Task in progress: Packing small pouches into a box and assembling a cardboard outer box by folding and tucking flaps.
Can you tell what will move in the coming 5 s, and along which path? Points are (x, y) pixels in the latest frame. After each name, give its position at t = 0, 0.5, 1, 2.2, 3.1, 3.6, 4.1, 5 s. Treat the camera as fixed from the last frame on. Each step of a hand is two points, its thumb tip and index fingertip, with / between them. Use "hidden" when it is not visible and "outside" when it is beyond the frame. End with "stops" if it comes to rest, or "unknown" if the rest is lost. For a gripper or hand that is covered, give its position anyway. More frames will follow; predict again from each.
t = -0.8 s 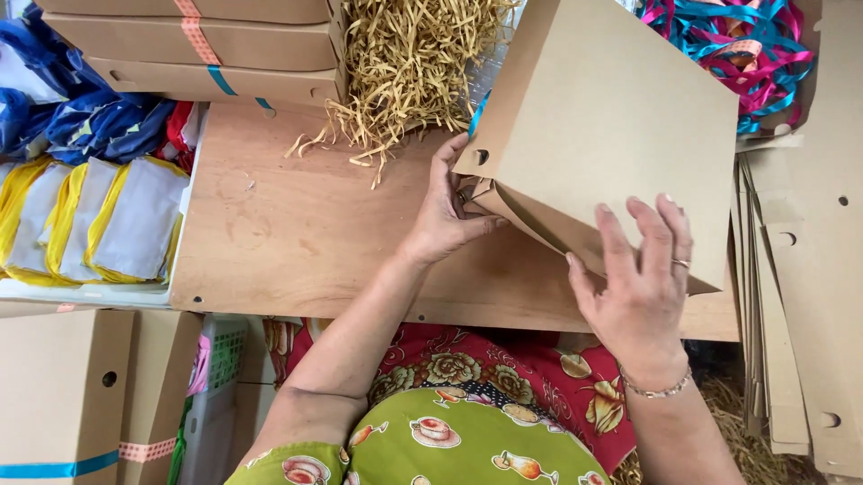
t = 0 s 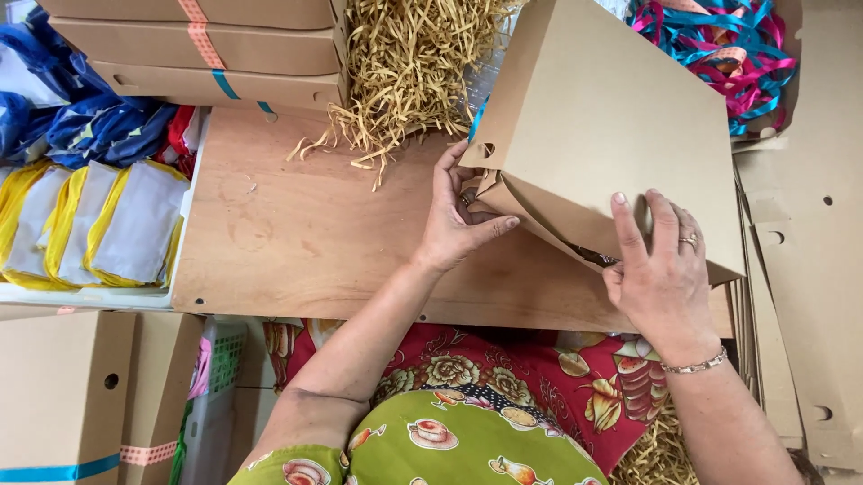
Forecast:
brown cardboard box with hinged lid: (614, 141) (625, 132) (625, 126) (622, 130) (616, 149) (616, 148) (605, 140) (604, 133)
left hand: (512, 220)/(465, 143) (526, 213)/(485, 169) (530, 213)/(508, 165) (537, 221)/(497, 169) (528, 228)/(510, 201) (601, 279)/(557, 229) (639, 286)/(590, 242) (640, 253)/(605, 230)
right hand: (627, 261)/(619, 198) (647, 255)/(674, 196) (618, 255)/(655, 210) (637, 258)/(659, 220) (653, 291)/(721, 251) (671, 271)/(759, 259) (658, 262)/(744, 249) (648, 272)/(715, 248)

